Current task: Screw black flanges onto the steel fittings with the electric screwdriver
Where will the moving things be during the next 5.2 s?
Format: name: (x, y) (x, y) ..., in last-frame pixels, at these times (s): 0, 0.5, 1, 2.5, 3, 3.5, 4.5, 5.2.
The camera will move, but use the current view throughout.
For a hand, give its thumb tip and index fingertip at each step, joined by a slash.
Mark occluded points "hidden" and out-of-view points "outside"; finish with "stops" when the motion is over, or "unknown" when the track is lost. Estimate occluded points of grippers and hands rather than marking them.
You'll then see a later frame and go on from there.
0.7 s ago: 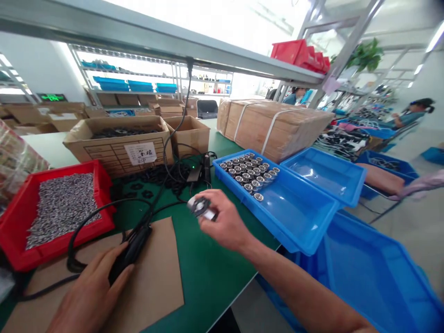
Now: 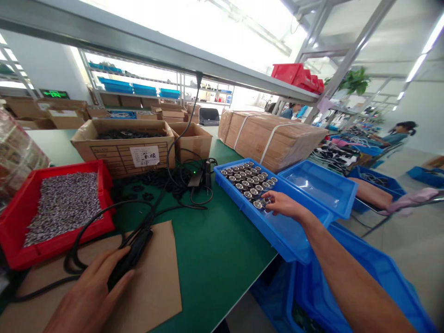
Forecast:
black electric screwdriver: (130, 258) (123, 260) (109, 280) stops
steel fitting: hidden hidden hidden (102, 296) (150, 258) (159, 258) (145, 275) (112, 290)
left hand: (127, 267)/(126, 251) (116, 273)/(121, 254) outside (95, 303)/(91, 272) (132, 187)/(132, 180) (145, 185)/(143, 183) (148, 285)/(146, 262) (141, 289)/(142, 275)

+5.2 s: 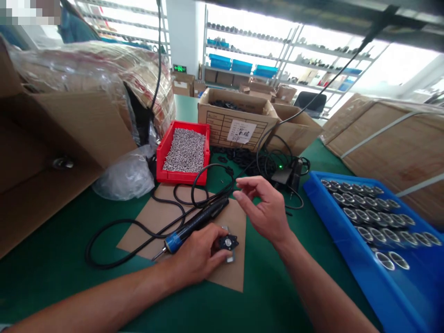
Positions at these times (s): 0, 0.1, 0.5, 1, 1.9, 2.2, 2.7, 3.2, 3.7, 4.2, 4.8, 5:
steel fitting: (228, 250) (227, 248) (222, 250) (216, 253) (223, 250) stops
black flange: (228, 242) (227, 241) (222, 241) (217, 243) (222, 242) stops
left hand: (226, 253)/(227, 241) (224, 253)/(227, 240) (223, 261)/(223, 238) (218, 258)/(218, 239) (223, 253)/(223, 244) (222, 253)/(224, 240) (220, 256)/(221, 239) (219, 255)/(222, 240) (223, 253)/(224, 241) stops
right hand: (238, 192)/(237, 183) (215, 168)/(212, 161) (165, 156)/(172, 153) (175, 137)/(170, 137) (224, 241)/(231, 236) (218, 192)/(219, 184) (177, 156)/(180, 154) (194, 149)/(186, 148) (230, 222)/(228, 220) (226, 241)/(225, 240) (218, 235)/(226, 236) (218, 233)/(226, 235)

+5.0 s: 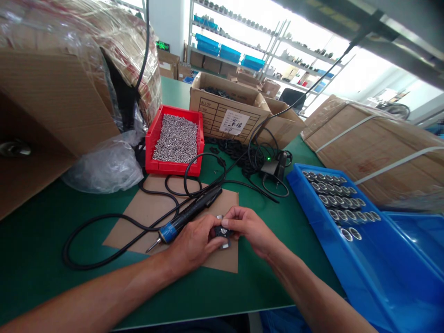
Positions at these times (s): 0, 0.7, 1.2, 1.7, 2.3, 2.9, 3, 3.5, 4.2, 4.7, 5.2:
black electric screwdriver: (189, 214) (189, 214) (189, 214) (189, 214) (189, 214) (189, 214) (189, 214) (189, 214) (189, 214) (203, 201) (210, 154)
steel fitting: (223, 239) (224, 239) (222, 238) (221, 237) (225, 238) (225, 241) (225, 241) (226, 240) (228, 236) (232, 235) (234, 233)
black flange: (223, 231) (224, 231) (223, 231) (222, 230) (225, 230) (221, 231) (222, 230) (223, 230) (228, 230) (232, 229) (232, 227)
left hand: (223, 241)/(222, 231) (223, 240)/(220, 233) (220, 242)/(220, 229) (220, 243)/(220, 230) (225, 240)/(223, 231) (225, 239)/(220, 234) (225, 240)/(223, 233) (226, 241)/(224, 233) (227, 240)/(225, 231) (203, 217)/(204, 198) (269, 201)/(265, 185)
right hand: (220, 223)/(227, 224) (223, 219)/(226, 215) (170, 148)/(165, 140) (171, 137)/(172, 138) (219, 184)/(216, 182) (224, 233)/(224, 230) (222, 232)/(225, 224) (224, 233)/(226, 222) (234, 246)/(228, 223) (231, 243)/(227, 223) (232, 240)/(229, 222)

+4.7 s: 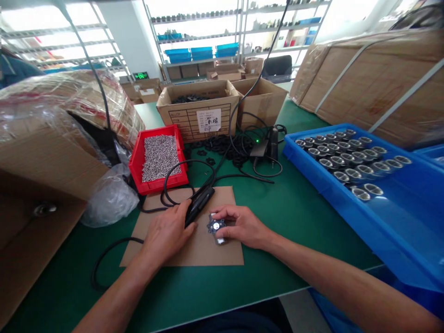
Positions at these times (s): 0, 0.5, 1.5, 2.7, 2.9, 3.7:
black electric screwdriver: (196, 205) (143, 170) hidden (153, 199) (155, 192) (156, 202)
left hand: (192, 222)/(190, 203) (203, 194)/(196, 181) unknown

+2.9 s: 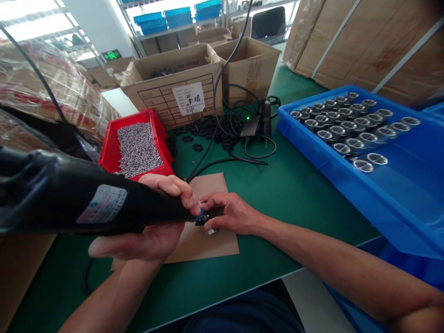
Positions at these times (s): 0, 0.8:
black electric screwdriver: (101, 200) (105, 214)
left hand: (69, 259)/(179, 191) (78, 273)/(176, 196)

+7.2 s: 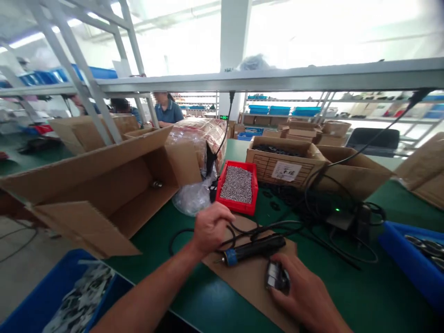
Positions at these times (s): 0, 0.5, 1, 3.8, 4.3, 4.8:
steel fitting: (156, 185) (164, 186) (172, 186) hidden hidden (211, 229)
right hand: (282, 285)/(273, 263) (285, 282)/(273, 258) (283, 278)/(271, 255) unknown

